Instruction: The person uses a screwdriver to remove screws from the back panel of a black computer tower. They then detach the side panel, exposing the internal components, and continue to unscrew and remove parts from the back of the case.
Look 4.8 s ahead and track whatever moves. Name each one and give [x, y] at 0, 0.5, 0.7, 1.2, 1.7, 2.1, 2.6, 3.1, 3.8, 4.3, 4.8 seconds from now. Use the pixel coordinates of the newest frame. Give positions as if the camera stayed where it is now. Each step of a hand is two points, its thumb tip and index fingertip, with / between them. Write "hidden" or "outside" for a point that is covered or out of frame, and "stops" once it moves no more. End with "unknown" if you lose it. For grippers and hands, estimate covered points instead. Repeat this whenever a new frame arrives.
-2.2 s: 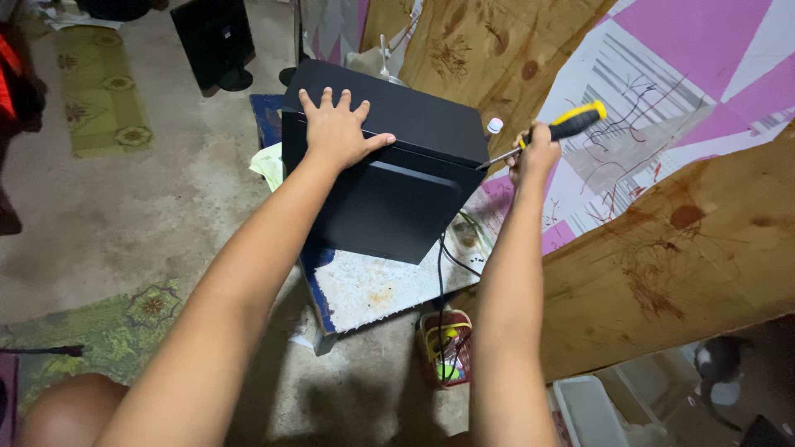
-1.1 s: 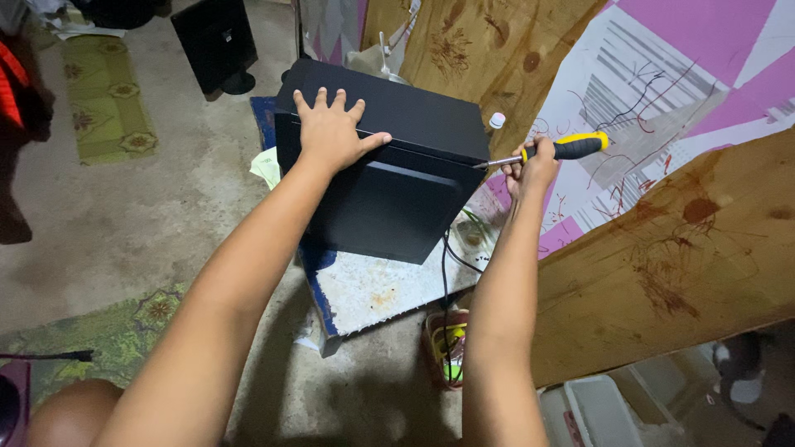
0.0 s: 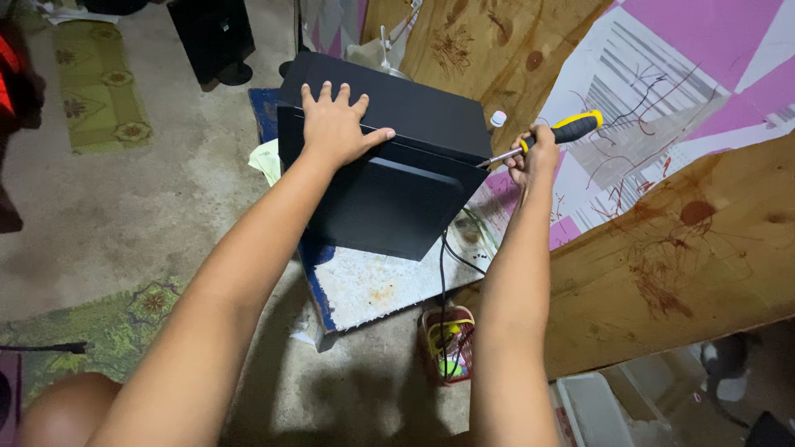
black and yellow screwdriver: [553, 134] [559, 136] [559, 150] [550, 149] [547, 143] [548, 149] [547, 133] [544, 127] [540, 119] [548, 130] [598, 142]
right hand: [536, 125]/[529, 134] [539, 126]/[532, 135] [542, 135]/[530, 143] [532, 136]/[524, 145] [530, 131]/[525, 140] [547, 128]/[546, 136] [531, 124]/[534, 125] [526, 122]/[529, 123] [519, 118]/[523, 117] [532, 118]/[536, 118] [599, 115]/[587, 129]

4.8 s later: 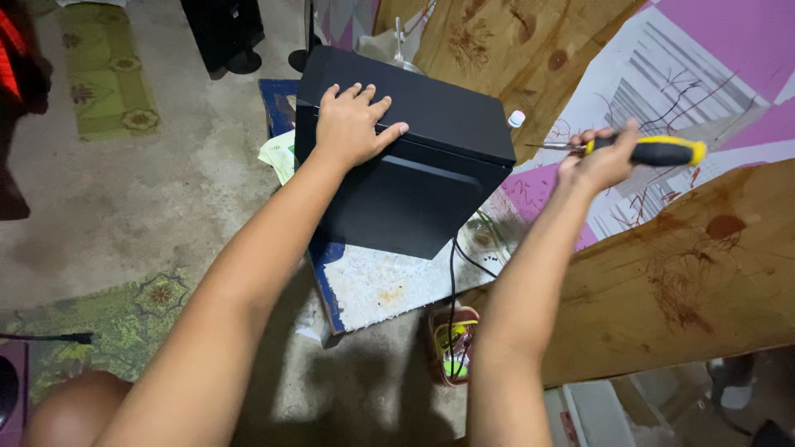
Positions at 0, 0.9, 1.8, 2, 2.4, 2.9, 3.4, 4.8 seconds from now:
black and yellow screwdriver: [629, 150] [522, 165] [472, 198] [479, 194] [543, 164] [533, 179] [481, 193] [457, 283]
black computer tower: [401, 151] [398, 153] [416, 148] [419, 146] [416, 151] [416, 152] [407, 159] [393, 176]
left hand: [404, 127]/[386, 97] [399, 125]/[389, 109] [372, 77]/[381, 79] [373, 77]/[384, 77] [373, 82]/[382, 79] [439, 198]/[389, 159] [355, 140]/[342, 120] [376, 145]/[387, 145]
right hand: [632, 122]/[616, 135] [506, 159]/[505, 145] [462, 188]/[482, 171] [468, 183]/[485, 168] [533, 146]/[528, 162] [526, 161]/[515, 168] [463, 181]/[465, 196] [445, 299]/[451, 262]

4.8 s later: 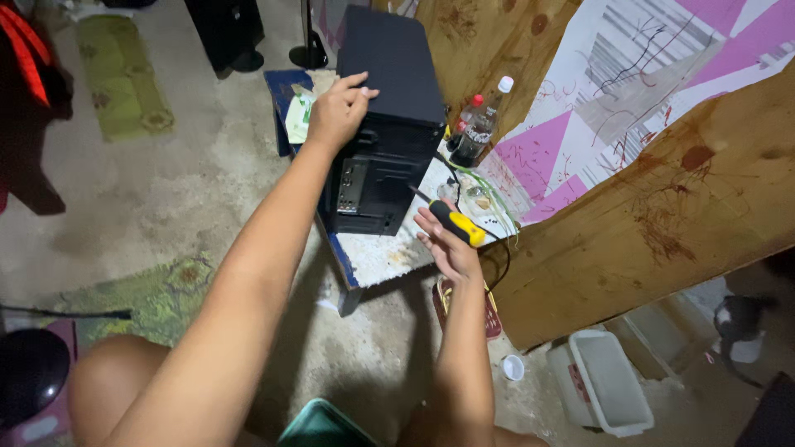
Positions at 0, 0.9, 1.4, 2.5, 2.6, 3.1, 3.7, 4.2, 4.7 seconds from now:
black and yellow screwdriver: [448, 217] [434, 216] [430, 200] [441, 199] [443, 199] [467, 180] [472, 181] [469, 175] [466, 169]
small case screw: hidden hidden [422, 122] [422, 122] [422, 122] [422, 122] [443, 119] stops
left hand: [365, 89]/[375, 90] [356, 85]/[364, 86] [349, 79]/[363, 85] [350, 80]/[364, 85] [350, 79]/[363, 84] [368, 86]/[381, 91] [355, 84]/[379, 94] [357, 81]/[379, 89] [452, 158]/[468, 171]
right hand: [438, 231]/[442, 201] [437, 227]/[447, 199] [434, 208]/[432, 191] [455, 201]/[435, 194] [452, 204]/[440, 196] [460, 191]/[473, 173] [469, 191]/[481, 185] [467, 193]/[478, 175] [464, 189]/[474, 167]

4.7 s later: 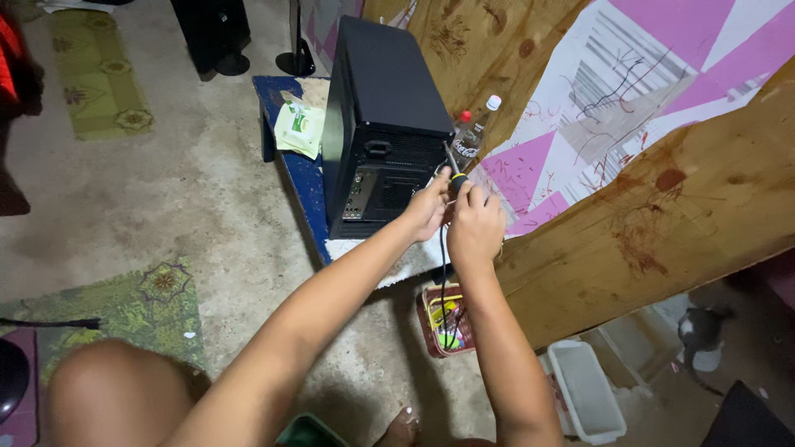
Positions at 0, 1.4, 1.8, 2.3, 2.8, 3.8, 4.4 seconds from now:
black and yellow screwdriver: [461, 186] [473, 196] [473, 193] [475, 189] [469, 192] [467, 191] [468, 201]
small case screw: [445, 142] [457, 149] [457, 147] [462, 146] stops
left hand: [446, 175]/[461, 187] [460, 171]/[461, 187] [456, 175]/[467, 173] [448, 165]/[465, 175] [451, 171]/[465, 173] [463, 174]/[459, 187] [453, 181]/[469, 181]
right hand: [459, 206]/[469, 184] [470, 224]/[460, 198] [485, 206]/[508, 190] [475, 217]/[481, 194] [462, 217]/[478, 191] [461, 227]/[458, 207] [469, 217]/[485, 207]

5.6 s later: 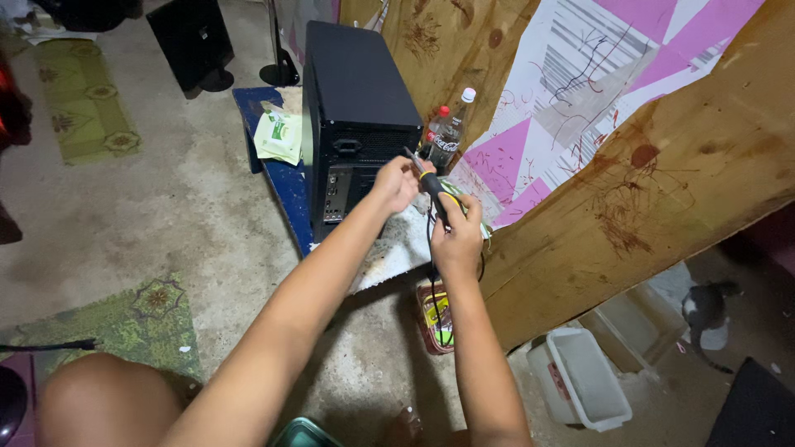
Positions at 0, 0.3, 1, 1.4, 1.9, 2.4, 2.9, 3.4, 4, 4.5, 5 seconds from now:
black and yellow screwdriver: [435, 191] [439, 196] [458, 214] [460, 215] [487, 213] [522, 213] [540, 223] [531, 215] [474, 208] [408, 216] [404, 223]
left hand: [408, 161]/[422, 162] [394, 161]/[411, 160] [352, 243]/[352, 235] [318, 254]/[318, 250] [320, 261]/[324, 260] [415, 234]/[413, 231] [440, 213]/[441, 213] [434, 209]/[438, 207] [406, 218]/[416, 212] [378, 208]/[385, 199] [379, 206]/[384, 196]
right hand: [441, 218]/[443, 193] [445, 219]/[451, 198] [458, 231]/[472, 218] [468, 236]/[476, 223] [495, 235]/[500, 224] [528, 236]/[531, 226] [547, 243]/[549, 234] [538, 237]/[540, 228] [493, 228]/[474, 226] [416, 235]/[411, 224] [409, 239]/[405, 228]

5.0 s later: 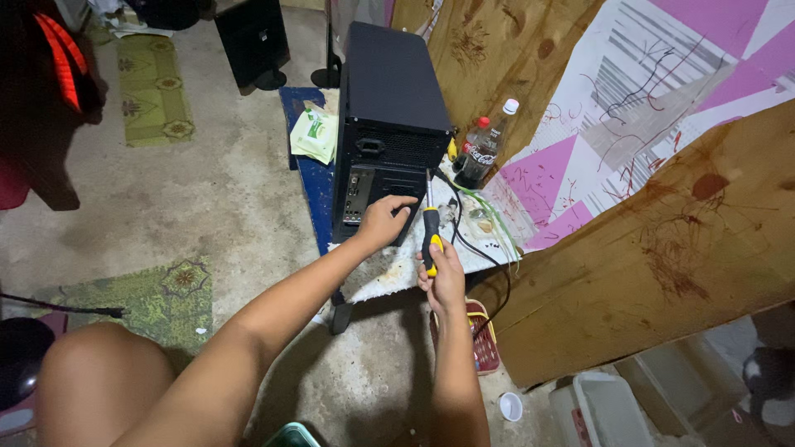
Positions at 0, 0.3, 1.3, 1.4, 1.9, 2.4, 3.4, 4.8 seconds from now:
black and yellow screwdriver: [431, 230] [433, 228] [440, 226] [441, 224] [439, 219] [450, 223] [442, 224] [451, 222]
left hand: [406, 209]/[413, 200] [410, 211]/[418, 202] [420, 207]/[428, 205] [423, 206]/[432, 210] [447, 209]/[445, 222] [442, 203]/[460, 203] stops
right hand: [434, 247]/[432, 236] [436, 246]/[434, 236] [436, 242]/[442, 234] [437, 241]/[451, 232] [430, 242]/[445, 219] [457, 235]/[458, 238] [446, 237]/[471, 224] [465, 234]/[444, 238]

